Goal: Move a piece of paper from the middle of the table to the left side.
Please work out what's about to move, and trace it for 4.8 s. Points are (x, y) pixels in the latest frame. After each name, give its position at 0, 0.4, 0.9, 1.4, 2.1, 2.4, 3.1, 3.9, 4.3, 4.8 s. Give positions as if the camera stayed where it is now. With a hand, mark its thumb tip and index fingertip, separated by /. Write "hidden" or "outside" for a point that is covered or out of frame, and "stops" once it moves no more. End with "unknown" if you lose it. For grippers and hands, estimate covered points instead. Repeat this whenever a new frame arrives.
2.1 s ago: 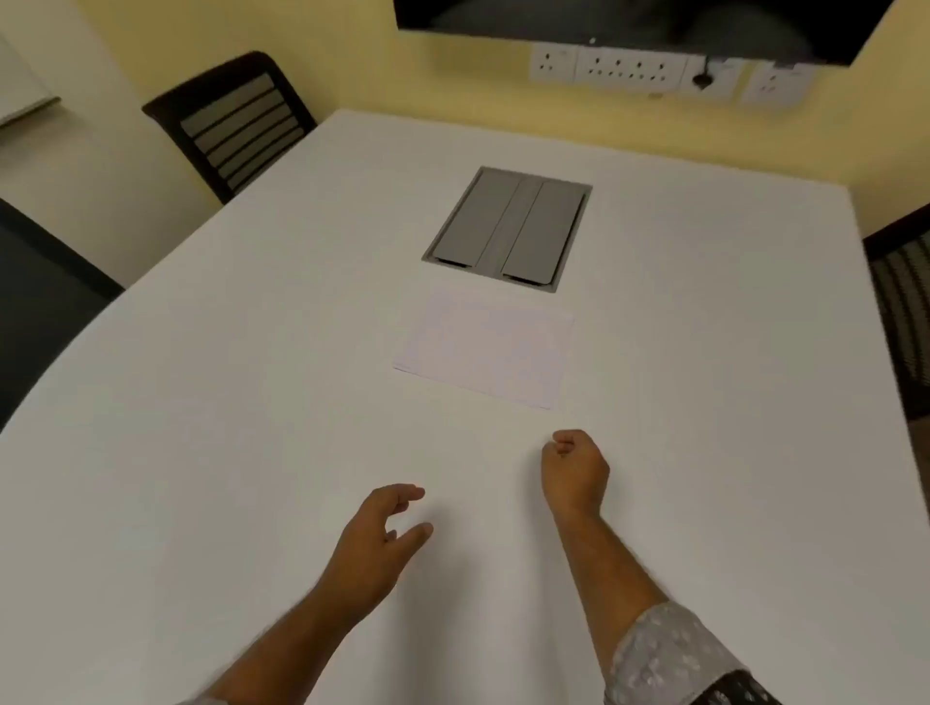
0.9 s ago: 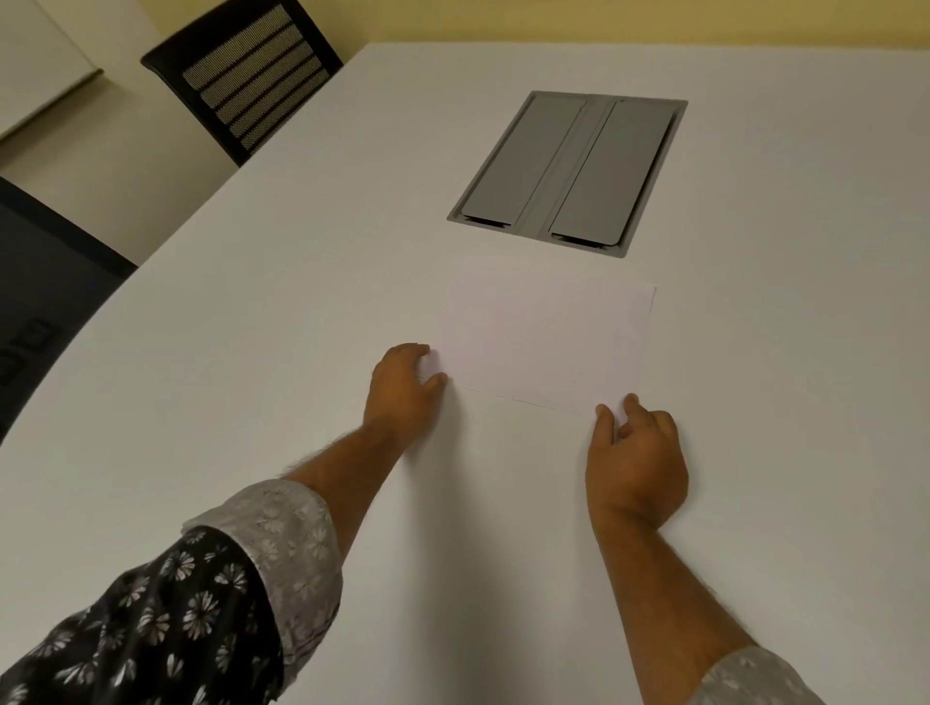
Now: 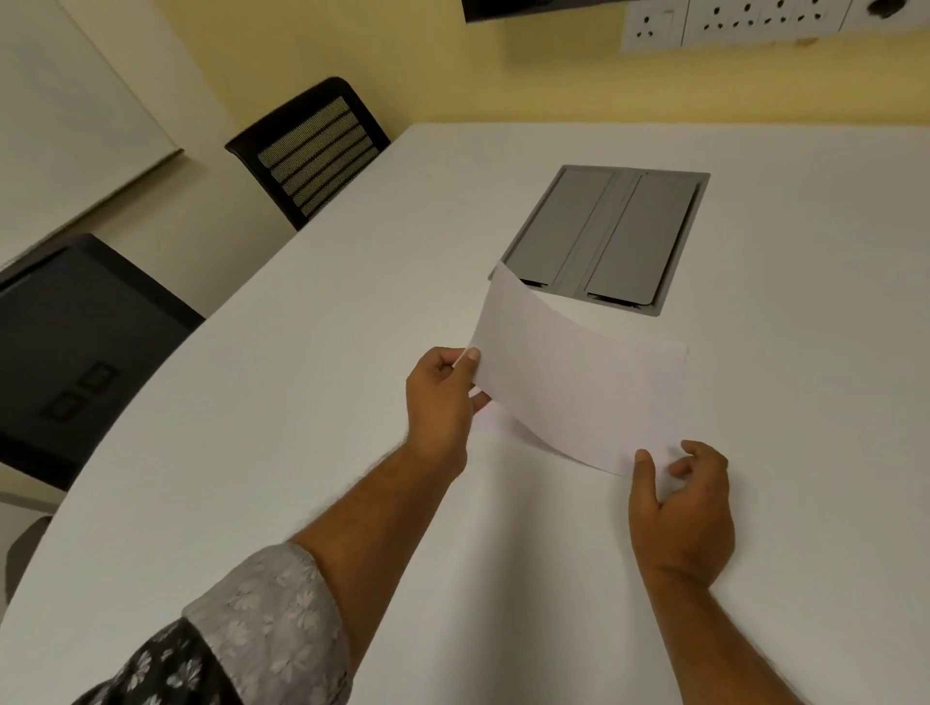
white sheet of paper: (578, 381) (486, 382) outside outside outside outside (168, 455) (206, 441) stops
left hand: (467, 353)/(473, 363) (377, 374)/(382, 400) outside outside outside outside (105, 441)/(114, 411) (134, 481)/(158, 438) (142, 475)/(164, 428) (85, 490)/(109, 439)
right hand: (641, 453)/(680, 447) (621, 496)/(672, 462) outside outside outside (9, 657)/(46, 635) (166, 520)/(174, 499) (185, 521)/(232, 491) (184, 521)/(227, 490) (87, 534)/(133, 495)

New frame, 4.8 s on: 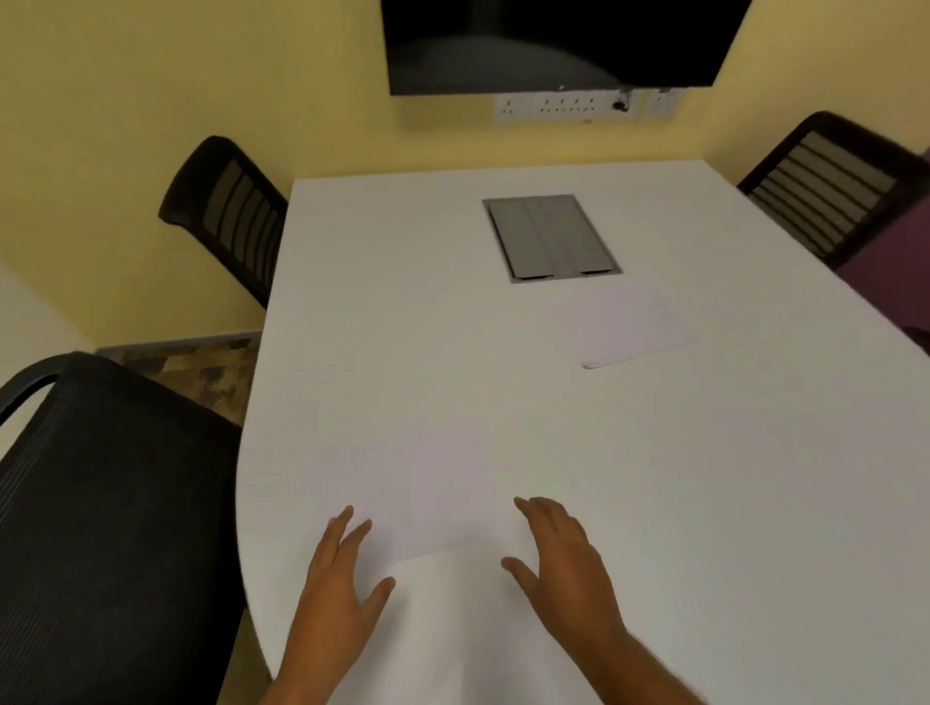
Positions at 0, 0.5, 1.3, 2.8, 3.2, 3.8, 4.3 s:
left hand: (395, 582)/(375, 525) (685, 680)/(689, 635) outside outside outside outside outside
right hand: (513, 554)/(526, 497) (778, 684)/(785, 615) outside outside outside outside outside

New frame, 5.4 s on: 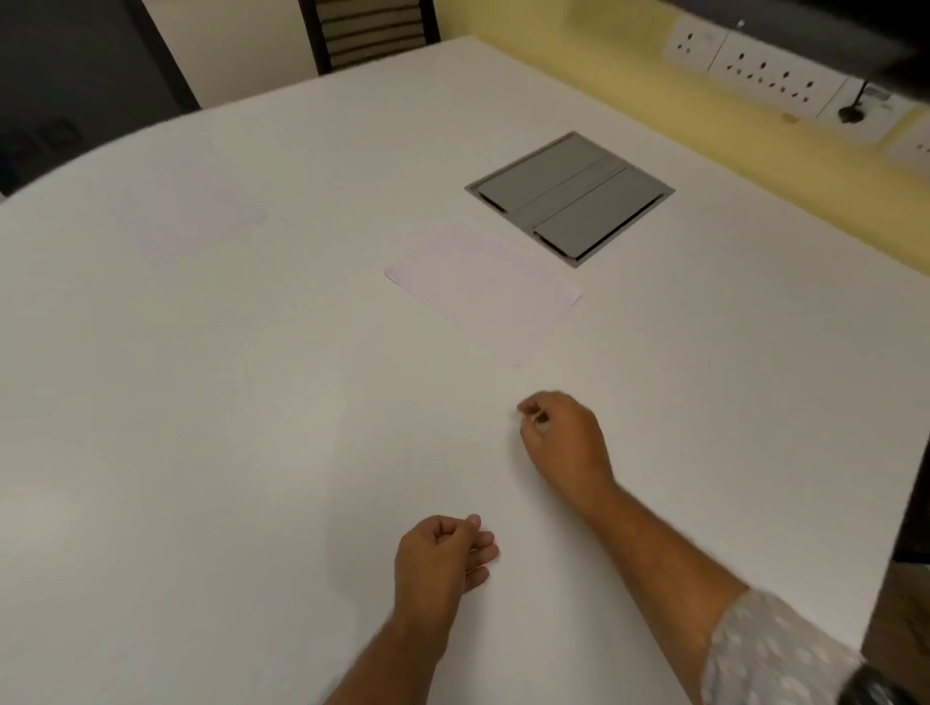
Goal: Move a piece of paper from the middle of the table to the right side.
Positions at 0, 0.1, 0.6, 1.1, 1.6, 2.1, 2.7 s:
white sheet of paper: (484, 289) (484, 289) (484, 289) (484, 293) (480, 295) (474, 296) (473, 368)
left hand: (472, 519)/(476, 537) (473, 508)/(480, 534) (488, 431)/(493, 441) (503, 377)/(497, 341) (481, 355)/(479, 326) (479, 343)/(476, 334) (445, 389)/(442, 330)
right hand: (529, 420)/(521, 410) (519, 390)/(516, 376) (514, 362)/(519, 353) (515, 358)/(516, 357) (523, 354)/(521, 352) (541, 346)/(555, 330) (538, 363)/(556, 357)

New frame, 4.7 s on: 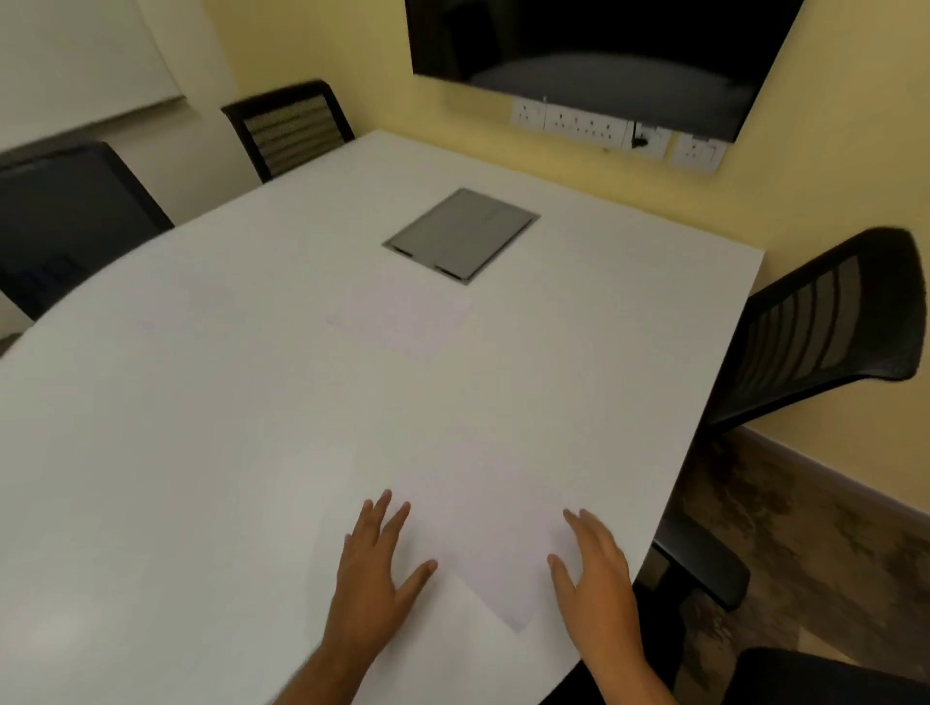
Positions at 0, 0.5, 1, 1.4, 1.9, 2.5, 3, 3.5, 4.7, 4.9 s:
left hand: (433, 560)/(406, 502) outside outside outside outside outside/(918, 696) (890, 593)/(856, 558) (836, 529)/(792, 513) (433, 335)/(416, 354) (432, 340)/(412, 356)
right hand: (553, 557)/(567, 514) (515, 690)/(518, 636) outside outside outside outside outside (814, 329)/(790, 321) (500, 299)/(496, 298) (486, 303)/(478, 300)

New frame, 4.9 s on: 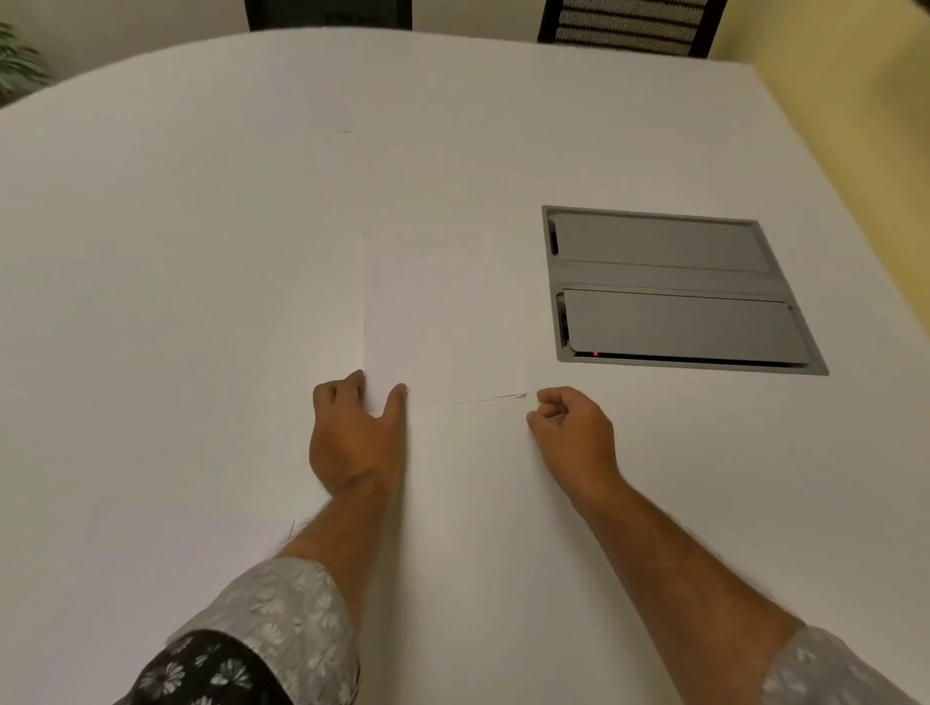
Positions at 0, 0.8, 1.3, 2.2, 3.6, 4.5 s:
white sheet of paper: (443, 318) (436, 319) (578, 346) (710, 605) (740, 538) (740, 538)
left hand: (395, 385)/(361, 377) (383, 381)/(349, 368) (371, 389)/(368, 395) outside/(647, 596) unknown
right hand: (538, 414)/(539, 398) (518, 371)/(519, 370) (685, 495)/(689, 489) outside unknown

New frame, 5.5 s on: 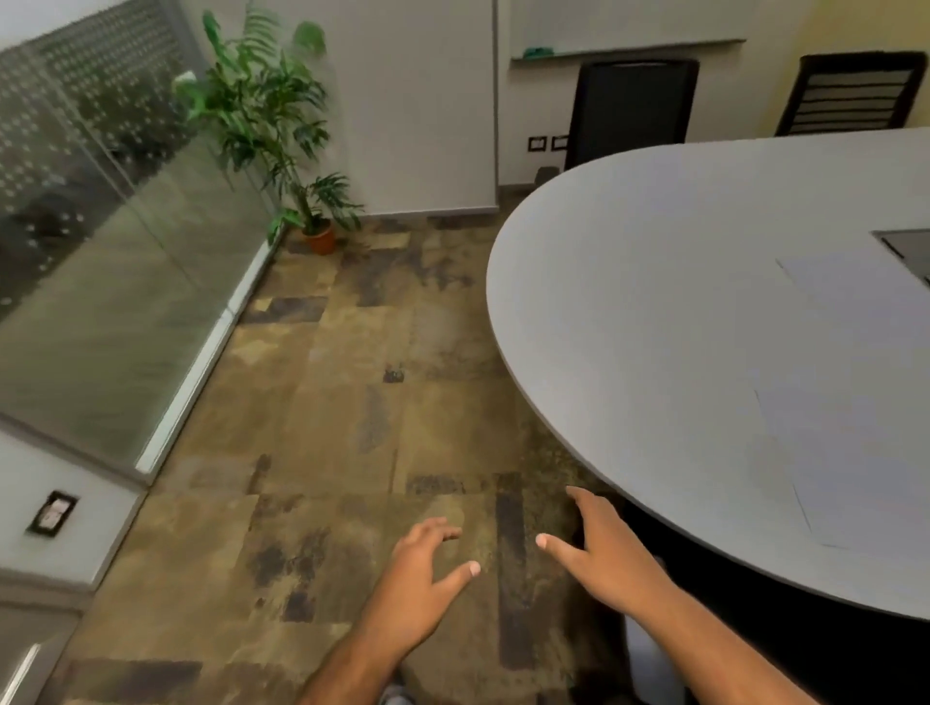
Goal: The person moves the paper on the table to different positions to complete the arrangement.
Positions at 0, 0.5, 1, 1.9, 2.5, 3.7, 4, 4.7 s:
left hand: (477, 564)/(464, 530) (408, 356)/(418, 337) (446, 225)/(459, 231) (462, 113)/(473, 110) (543, 68)/(556, 62) (659, 17)/(676, 15) (684, 21)/(698, 23) (748, 23)/(754, 28)
right hand: (534, 535)/(566, 481) (448, 360)/(492, 347) (491, 224)/(528, 226) (477, 126)/(502, 125) (556, 75)/(579, 76) (642, 28)/(655, 33) (670, 28)/(681, 35) (712, 21)/(713, 27)

